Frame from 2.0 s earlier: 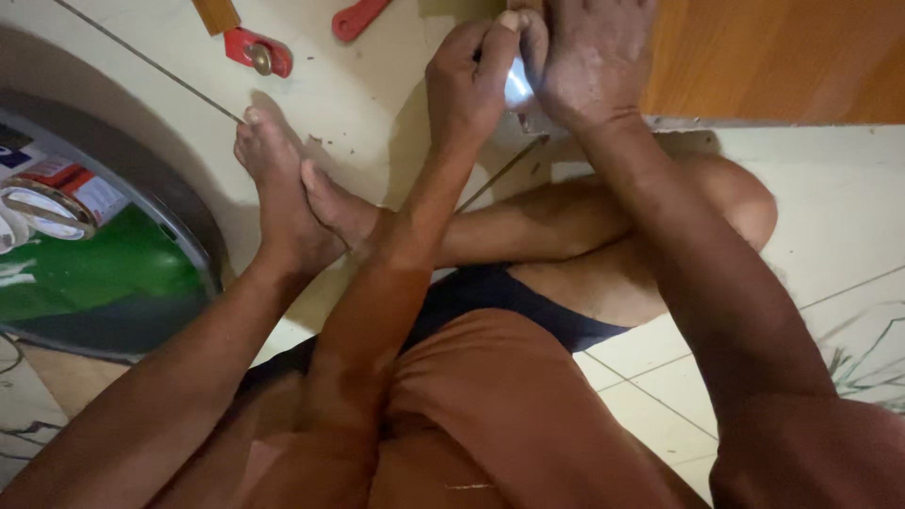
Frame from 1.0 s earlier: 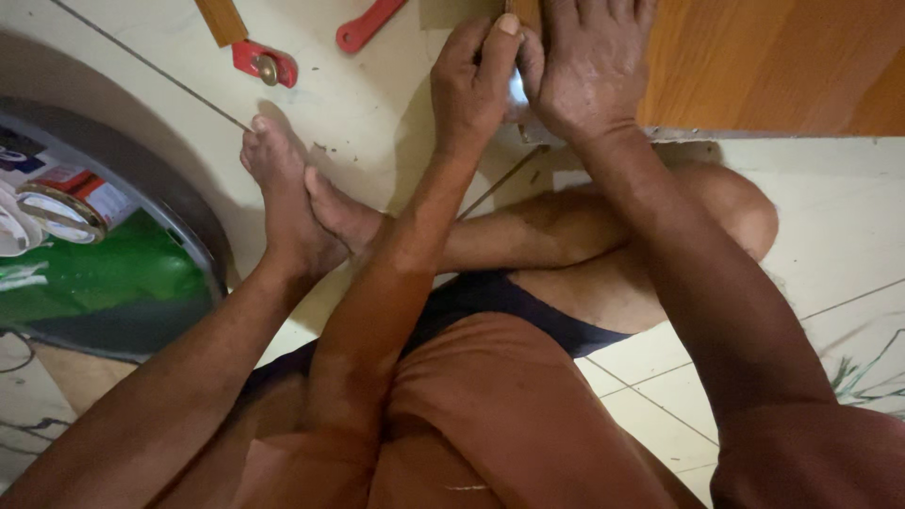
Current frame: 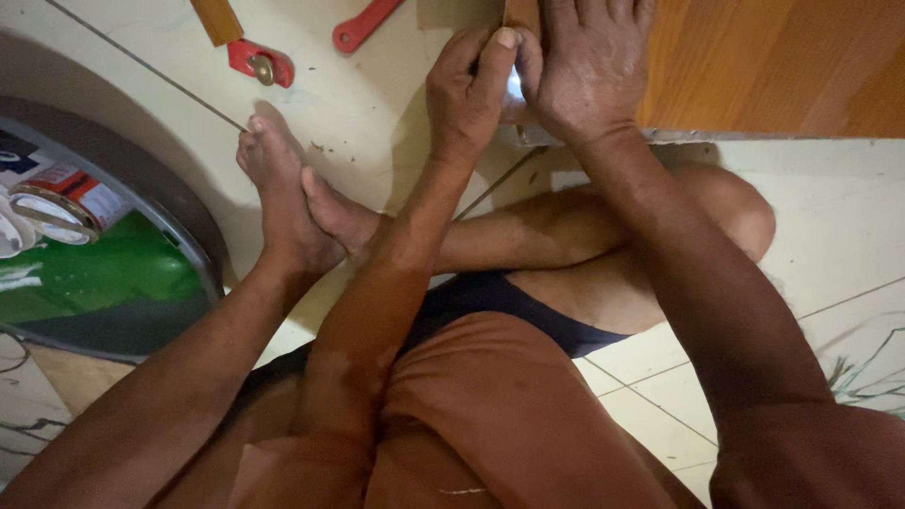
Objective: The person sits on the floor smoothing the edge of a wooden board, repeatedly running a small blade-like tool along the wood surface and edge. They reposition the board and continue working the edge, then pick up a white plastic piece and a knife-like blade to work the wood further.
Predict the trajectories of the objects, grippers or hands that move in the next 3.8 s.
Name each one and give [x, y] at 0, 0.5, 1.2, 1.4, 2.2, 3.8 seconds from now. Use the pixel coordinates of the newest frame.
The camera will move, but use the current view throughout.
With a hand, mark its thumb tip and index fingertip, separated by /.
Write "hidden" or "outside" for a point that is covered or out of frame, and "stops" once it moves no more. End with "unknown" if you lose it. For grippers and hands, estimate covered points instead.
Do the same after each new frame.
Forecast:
left hand: [503, 38]/[507, 45] [506, 37]/[507, 38] [498, 55]/[502, 52] [500, 54]/[506, 61] [500, 46]/[510, 63] unknown
right hand: [534, 37]/outside [535, 39]/outside [528, 54]/outside [530, 57]/[549, 0] [529, 55]/outside [542, 70]/[578, 5]

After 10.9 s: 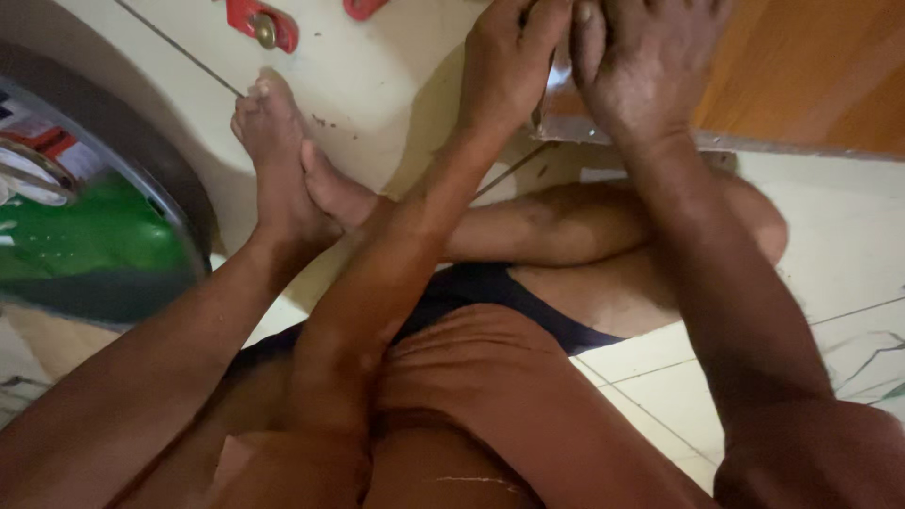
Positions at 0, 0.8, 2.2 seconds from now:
small flat metal blade: [556, 42] [547, 39] [502, 2]
left hand: outside/[557, 21] [545, 5]/[554, 6] outside

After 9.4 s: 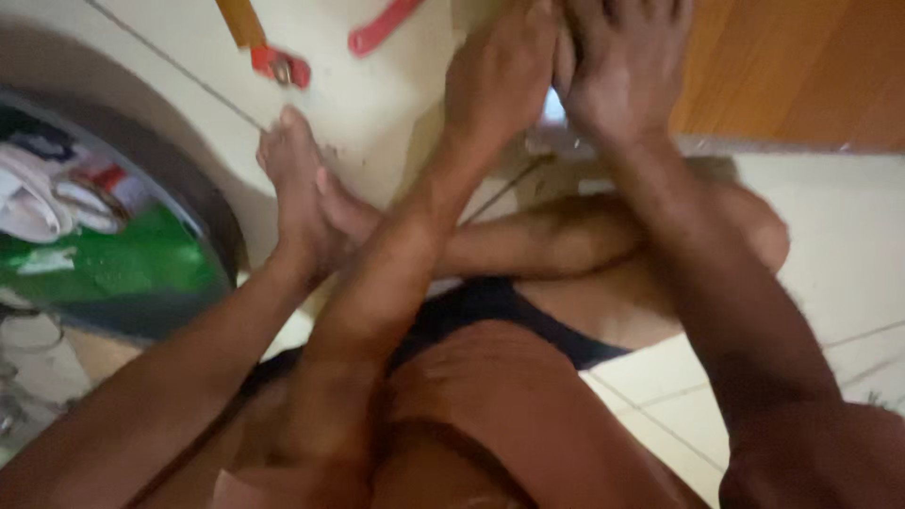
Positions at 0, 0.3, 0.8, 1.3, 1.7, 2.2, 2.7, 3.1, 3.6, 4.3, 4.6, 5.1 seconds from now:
small flat metal blade: hidden [542, 14] [542, 11] [541, 7] [544, 7] [542, 7] [540, 7] outside outside outside outside [545, 6]
left hand: [547, 29]/[541, 27] [539, 23]/[542, 21] [544, 20]/[544, 20] [542, 15]/[539, 31] [544, 11]/[540, 2] [548, 7]/[541, 8] [543, 13]/[542, 26] outside outside/[541, 2] outside/[551, 8] [552, 2]/[548, 22] [553, 9]/outside
right hand: [572, 33]/outside [572, 38]/[572, 0] [572, 34]/outside [572, 37]/outside [570, 39]/outside [571, 35]/outside [569, 28]/outside [571, 27]/outside [571, 20]/outside [568, 13]/outside [570, 19]/outside [582, 37]/outside

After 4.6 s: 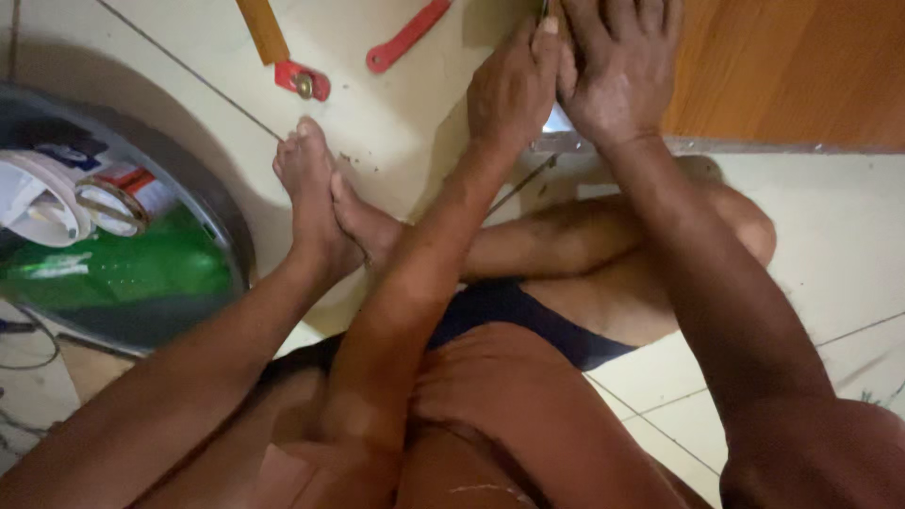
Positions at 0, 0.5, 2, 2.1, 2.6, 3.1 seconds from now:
small flat metal blade: [544, 20] [541, 32] [561, 39] [559, 39] [526, 48] [521, 36]
left hand: [547, 28]/[543, 46] [548, 35]/[542, 27] [567, 47]/[554, 39] [565, 45]/[555, 43] [525, 38]/[535, 42] [558, 22]/[554, 24]
right hand: [565, 41]/outside [575, 58]/[556, 5] [573, 56]/[565, 11] [571, 60]/[574, 4] [550, 77]/outside [595, 59]/outside

